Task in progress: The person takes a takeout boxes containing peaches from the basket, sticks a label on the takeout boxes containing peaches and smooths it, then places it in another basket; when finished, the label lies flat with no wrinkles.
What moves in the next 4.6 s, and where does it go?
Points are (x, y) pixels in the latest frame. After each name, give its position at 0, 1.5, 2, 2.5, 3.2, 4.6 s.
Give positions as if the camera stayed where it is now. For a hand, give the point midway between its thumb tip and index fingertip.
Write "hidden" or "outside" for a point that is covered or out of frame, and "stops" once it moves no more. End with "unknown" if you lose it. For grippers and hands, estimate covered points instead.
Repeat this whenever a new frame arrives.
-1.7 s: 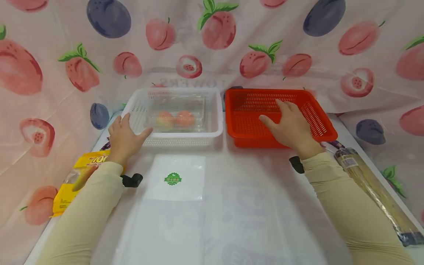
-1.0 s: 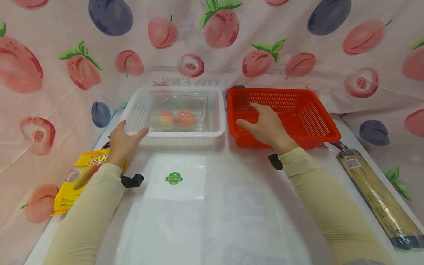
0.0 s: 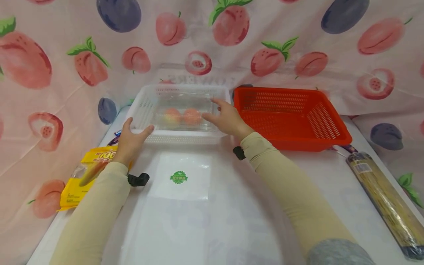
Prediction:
clear takeout box with peaches: (184, 110) (178, 111) (178, 110) (178, 104) (193, 90) (249, 128)
right hand: (207, 107) (199, 108) (198, 109) (201, 101) (221, 90) (283, 131)

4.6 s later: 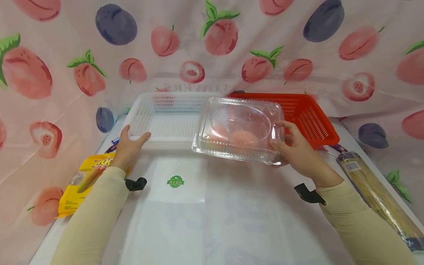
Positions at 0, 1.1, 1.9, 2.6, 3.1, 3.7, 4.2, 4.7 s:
clear takeout box with peaches: (240, 130) (252, 169) (258, 174) (260, 170) (262, 170) stops
right hand: (272, 131) (285, 168) (288, 172) (291, 168) (293, 167) (298, 166) (306, 155) (275, 153)

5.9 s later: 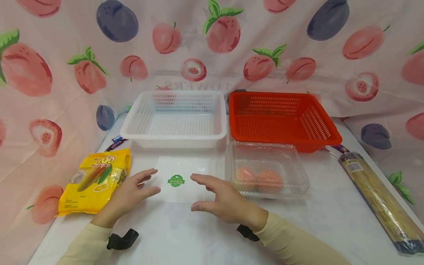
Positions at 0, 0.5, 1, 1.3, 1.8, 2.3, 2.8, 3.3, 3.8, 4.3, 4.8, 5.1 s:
round green label sticker: (176, 180) (176, 180) (176, 180) (176, 180) (177, 178) (177, 178) (176, 174) (184, 170) (195, 159) (201, 157) (203, 159) (204, 158)
white label backing sheet: (178, 179) (178, 179) (178, 179) (178, 179) (181, 177) (179, 180) (181, 175) (189, 169) (199, 155) (204, 152) stops
left hand: (161, 178) (165, 182) (163, 179) (165, 179) (165, 173) (169, 175) (168, 169) (175, 165) (185, 155) (191, 153) stops
right hand: (192, 192) (188, 200) (190, 204) (190, 205) unknown

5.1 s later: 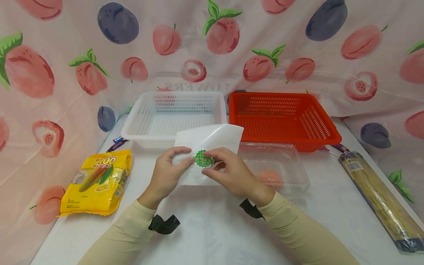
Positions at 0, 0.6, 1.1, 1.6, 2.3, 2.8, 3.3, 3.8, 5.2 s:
round green label sticker: (204, 158) (213, 154) (233, 149) (255, 148) (264, 159) stops
white label backing sheet: (206, 153) (204, 155) (200, 157) (196, 161) (188, 172) (185, 176) stops
left hand: (194, 155) (190, 155) (186, 156) (182, 158) (176, 165) (174, 169) stops
right hand: (203, 164) (215, 157) (237, 151) (259, 148) (266, 158) (270, 159) (267, 158) (267, 159) (259, 165)

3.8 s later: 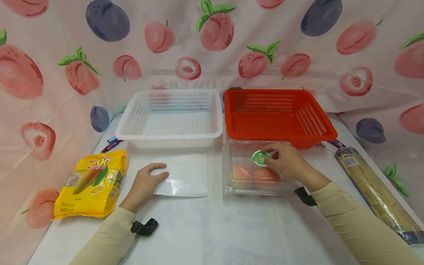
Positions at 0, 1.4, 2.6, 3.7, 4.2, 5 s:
left hand: (168, 169) (167, 168) (178, 163) (227, 162) (231, 162) (234, 168)
right hand: (263, 157) (256, 163) (260, 168) (291, 160) (291, 162) (295, 166)

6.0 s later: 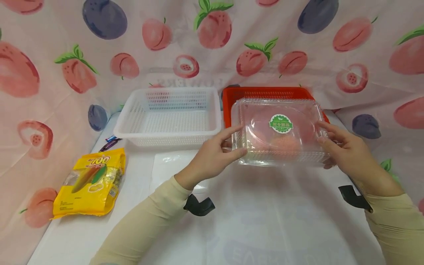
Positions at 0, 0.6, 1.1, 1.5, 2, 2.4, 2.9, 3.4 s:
clear takeout box with peaches: (280, 132) (286, 104) (284, 100) (284, 102) (280, 108) (275, 112) stops
round green label sticker: (281, 124) (287, 95) (285, 92) (284, 93) (279, 101) (274, 105) stops
left hand: (246, 138) (239, 130) (234, 133) (236, 132) (237, 128) stops
right hand: (318, 130) (322, 101) (317, 95) (315, 95) (309, 101) (303, 104) (299, 107) (296, 111)

